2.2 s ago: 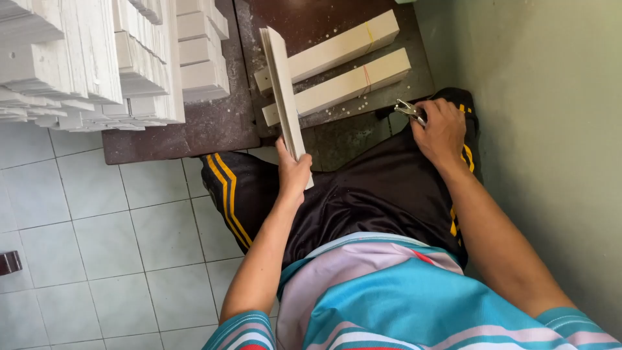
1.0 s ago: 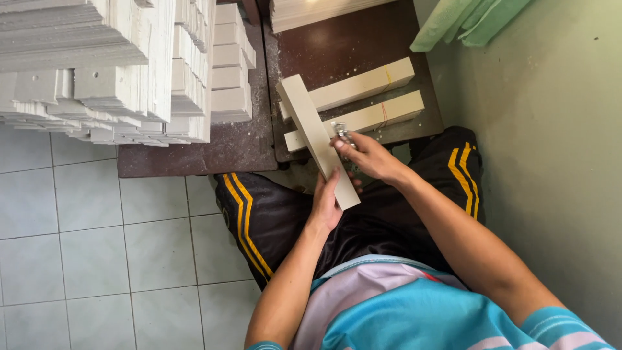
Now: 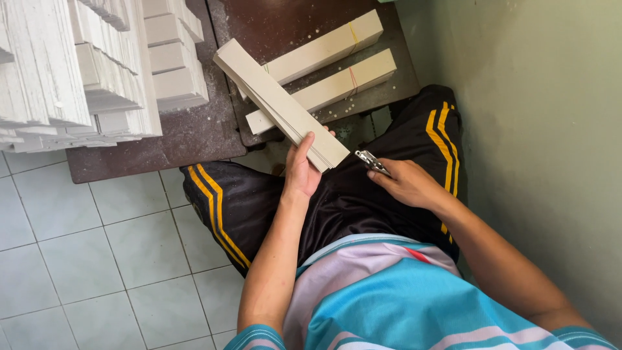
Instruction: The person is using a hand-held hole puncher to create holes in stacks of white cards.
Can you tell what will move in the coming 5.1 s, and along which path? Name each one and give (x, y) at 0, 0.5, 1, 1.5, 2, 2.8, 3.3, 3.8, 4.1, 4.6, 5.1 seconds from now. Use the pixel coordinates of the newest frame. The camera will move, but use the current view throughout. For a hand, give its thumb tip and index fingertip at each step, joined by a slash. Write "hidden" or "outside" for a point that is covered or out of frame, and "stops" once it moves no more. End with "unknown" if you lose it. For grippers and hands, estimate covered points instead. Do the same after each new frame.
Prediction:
stack of long white cards: (280, 104) (274, 104) (273, 105) (272, 101) (273, 96) (272, 96) (273, 96) (273, 97) (273, 98) (276, 92) (275, 92)
metal hand-held hole puncher: (373, 163) (361, 160) (347, 153) (345, 150) (356, 145) (350, 152) (345, 153) (343, 151) (343, 151) (351, 145) (353, 149)
left hand: (314, 134)/(314, 126) (311, 129)/(302, 124) (312, 126)/(300, 122) (310, 120)/(300, 117) (311, 115)/(301, 115) (308, 119)/(299, 118) (308, 120)/(299, 119) (309, 119)/(299, 118) (308, 118)/(298, 117) (312, 120)/(300, 120) (306, 124)/(294, 124)
right hand: (370, 176)/(371, 175) (360, 169)/(366, 173) (345, 164)/(353, 168) (344, 165)/(342, 162) (354, 157)/(354, 158) (347, 163)/(350, 168) (344, 162)/(349, 169) (342, 161)/(347, 168) (341, 166)/(338, 163) (345, 158)/(351, 163) (349, 160)/(354, 167)

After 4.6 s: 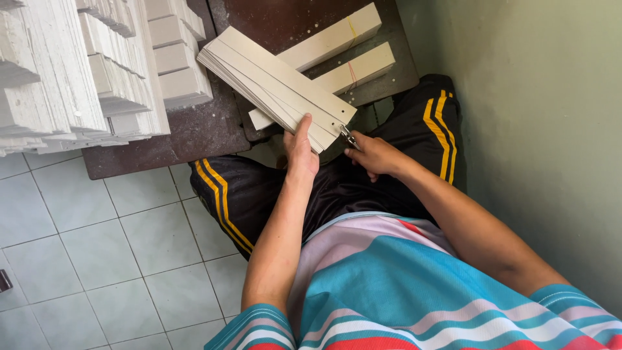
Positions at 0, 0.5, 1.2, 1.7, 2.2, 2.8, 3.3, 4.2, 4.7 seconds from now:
right hand: (344, 151)/(350, 155) (348, 152)/(353, 159) (338, 156)/(337, 154) (342, 152)/(347, 155) (340, 159)/(346, 168) (334, 159)/(336, 156) (343, 149)/(351, 150) (343, 157)/(349, 163) (346, 161)/(350, 165)

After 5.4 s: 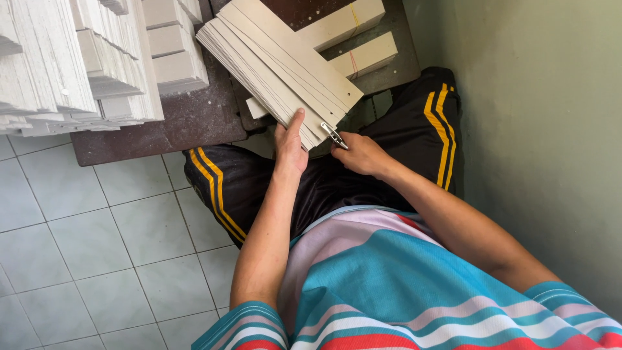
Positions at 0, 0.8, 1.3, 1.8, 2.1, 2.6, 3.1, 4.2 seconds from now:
metal hand-held hole puncher: (335, 136) (341, 131) (351, 129) (351, 131) (353, 136) (340, 134) (341, 130) (336, 136)
right hand: (334, 151)/(336, 155) (340, 147)/(338, 144) (346, 142)/(347, 141) (347, 141)/(349, 146) (348, 149)/(350, 152) (336, 148)/(336, 148) (341, 145)/(353, 143) (330, 151)/(330, 149)

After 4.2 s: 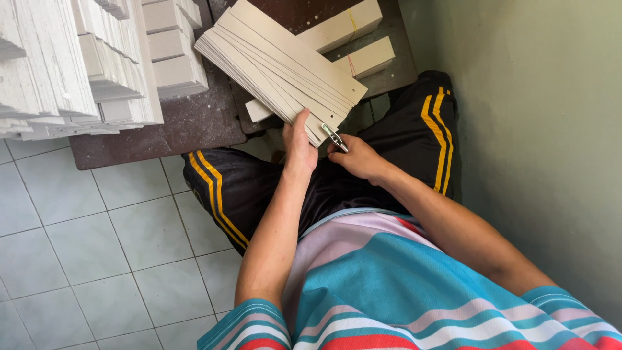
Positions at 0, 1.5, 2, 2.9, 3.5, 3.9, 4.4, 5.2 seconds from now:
right hand: (329, 153)/(329, 152) (339, 153)/(342, 158) (340, 155)/(341, 159) (334, 153)/(332, 150) (337, 149)/(345, 148) (344, 148)/(346, 151) (347, 149)/(353, 153) (332, 155)/(332, 156)

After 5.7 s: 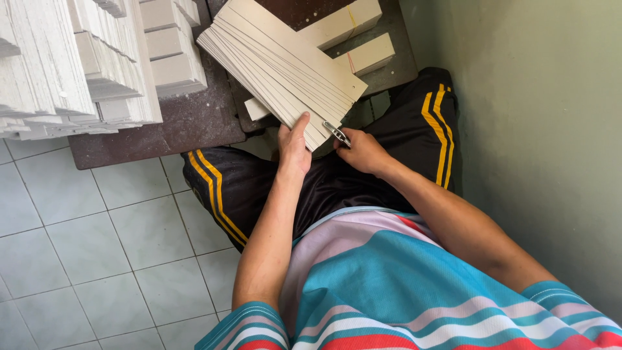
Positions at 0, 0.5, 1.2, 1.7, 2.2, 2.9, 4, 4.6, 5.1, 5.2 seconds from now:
right hand: (337, 150)/(336, 147) (342, 144)/(343, 147) (335, 151)/(340, 157) (336, 153)/(335, 150) (341, 143)/(346, 148) (332, 151)/(335, 158) (341, 146)/(341, 145) (342, 148)/(350, 153) (334, 152)/(338, 157) (337, 152)/(340, 157)

